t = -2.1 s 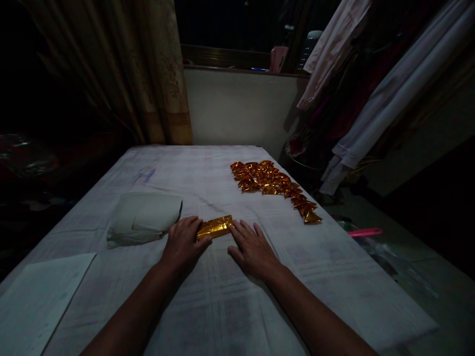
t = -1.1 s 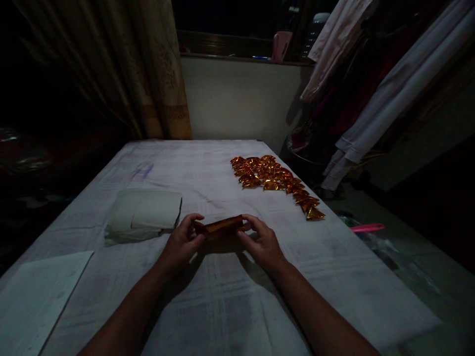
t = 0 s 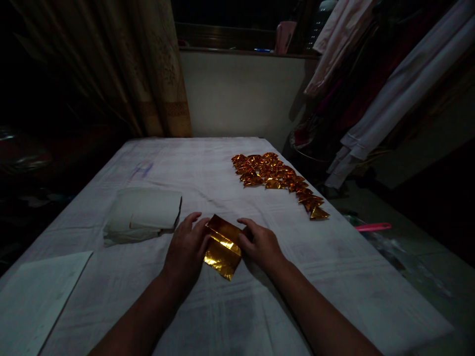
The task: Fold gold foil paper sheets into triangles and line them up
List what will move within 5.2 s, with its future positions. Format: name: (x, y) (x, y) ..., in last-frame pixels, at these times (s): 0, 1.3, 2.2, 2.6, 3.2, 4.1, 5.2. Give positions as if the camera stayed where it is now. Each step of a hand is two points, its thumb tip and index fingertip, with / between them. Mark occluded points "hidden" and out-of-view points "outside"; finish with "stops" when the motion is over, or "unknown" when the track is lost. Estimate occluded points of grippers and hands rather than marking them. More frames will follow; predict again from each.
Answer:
gold foil paper sheet: (222, 246) (223, 226) (219, 234) (220, 234) (222, 232) (218, 234) (217, 232)
left hand: (208, 234)/(211, 222) (229, 256)/(233, 248) (207, 248)/(203, 252) (207, 246)/(201, 257) (214, 249)/(223, 246) (186, 261)/(203, 256) (195, 240)/(194, 243)
right hand: (241, 235)/(234, 223) (235, 248)/(228, 246) (241, 233)/(241, 236) (241, 231)/(241, 237) (239, 233)/(237, 232) (242, 232)/(244, 230) (238, 235)/(235, 217)

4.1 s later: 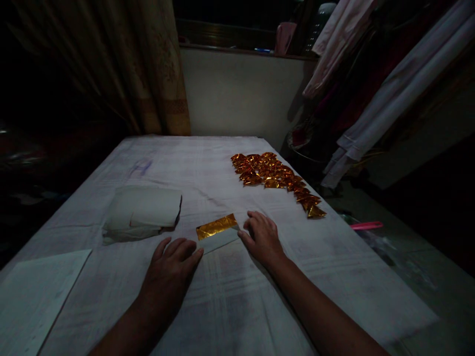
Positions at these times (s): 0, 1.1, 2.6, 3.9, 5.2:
left hand: (187, 259)/(203, 253) (197, 238)/(195, 241) (218, 260)/(220, 248) (205, 244)/(209, 242) (228, 273)/(229, 244)
right hand: (242, 230)/(243, 228) (239, 233)/(235, 215) (237, 253)/(228, 245) (235, 235)/(237, 238) (239, 231)/(235, 217)

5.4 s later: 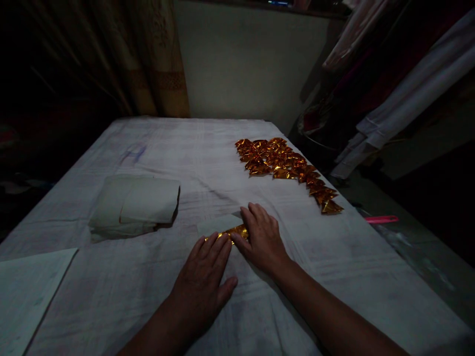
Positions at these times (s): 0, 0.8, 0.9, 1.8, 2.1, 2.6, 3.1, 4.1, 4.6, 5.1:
gold foil paper sheet: (225, 230) (222, 232) (222, 234) (216, 237) (222, 238) (229, 239) (230, 238) (228, 236) (230, 237) (235, 237)
left hand: (233, 275)/(234, 244) (229, 279)/(229, 246) (221, 283)/(223, 249) (202, 251)/(206, 249) (212, 257)/(209, 263) (220, 262)/(215, 266) (217, 256)/(212, 264) (222, 253)/(212, 261) (217, 255)/(218, 256) (228, 262)/(224, 262)
right hand: (234, 231)/(240, 210) (241, 252)/(232, 231) (241, 252)/(232, 231) (223, 252)/(216, 247) (221, 257)/(217, 251) (226, 263)/(226, 262) (229, 255)/(230, 259) (227, 252)/(227, 253) (233, 254)/(232, 257) (263, 243)/(248, 228)

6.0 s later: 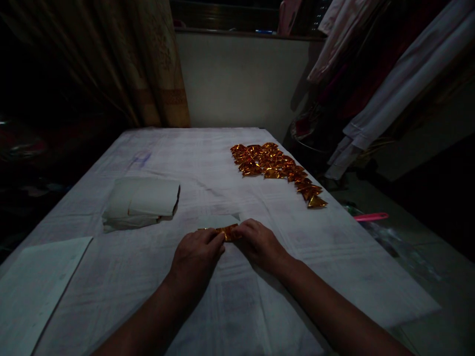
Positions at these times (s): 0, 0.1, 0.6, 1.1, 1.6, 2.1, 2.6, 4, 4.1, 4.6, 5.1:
left hand: (218, 245)/(224, 238) (219, 244)/(225, 236) (223, 257)/(226, 237) (223, 265)/(229, 240) (225, 270)/(231, 244) (224, 271)/(230, 244) (218, 269)/(227, 247) (209, 232)/(212, 231) (209, 236)/(211, 236) (208, 241)/(207, 244) (206, 238)/(209, 239)
right hand: (237, 240)/(230, 235) (236, 236)/(231, 233) (232, 246)/(228, 247) (230, 236)/(235, 239) (230, 234)/(235, 236) (235, 233)/(237, 236) (236, 233)/(236, 235) (232, 240)/(226, 235) (233, 240)/(227, 237) (235, 236)/(234, 239) (238, 231)/(235, 231)

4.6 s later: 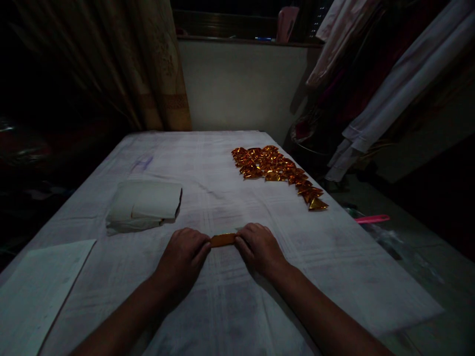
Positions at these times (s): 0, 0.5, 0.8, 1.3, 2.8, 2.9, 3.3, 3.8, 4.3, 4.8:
gold foil paper sheet: (223, 239) (223, 236) (216, 237) (220, 237) (227, 239) (227, 237) (229, 232) (224, 234) stops
left hand: (210, 243)/(209, 247) (208, 241)/(211, 241) (210, 245)/(216, 243) (200, 257)/(209, 246) (214, 234)/(218, 234) (216, 234)/(225, 231) (223, 264)/(235, 250) (227, 270)/(238, 255) (227, 274)/(238, 265) (226, 274)/(238, 263)
right hand: (237, 238)/(236, 241) (239, 233)/(236, 234) (224, 248)/(218, 229) (233, 258)/(230, 231) (246, 246)/(236, 239) (243, 246)/(236, 242) (238, 251)/(238, 255) (238, 247)/(238, 249) stops

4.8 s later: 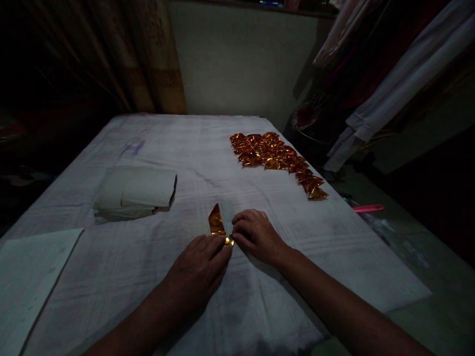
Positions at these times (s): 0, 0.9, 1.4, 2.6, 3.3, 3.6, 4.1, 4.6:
left hand: (223, 263)/(236, 252) (224, 261)/(236, 250) (204, 247)/(211, 244) (221, 256)/(232, 238) (223, 258)/(234, 239) (223, 259)/(237, 242) (223, 258)/(235, 240) (224, 259)/(234, 239)
right hand: (233, 234)/(233, 235) (237, 221)/(237, 218) (250, 219)/(233, 208) (240, 235)/(240, 237) (236, 238)/(239, 239) (234, 234)/(240, 236) (241, 235)/(238, 235) (241, 233)/(238, 233)

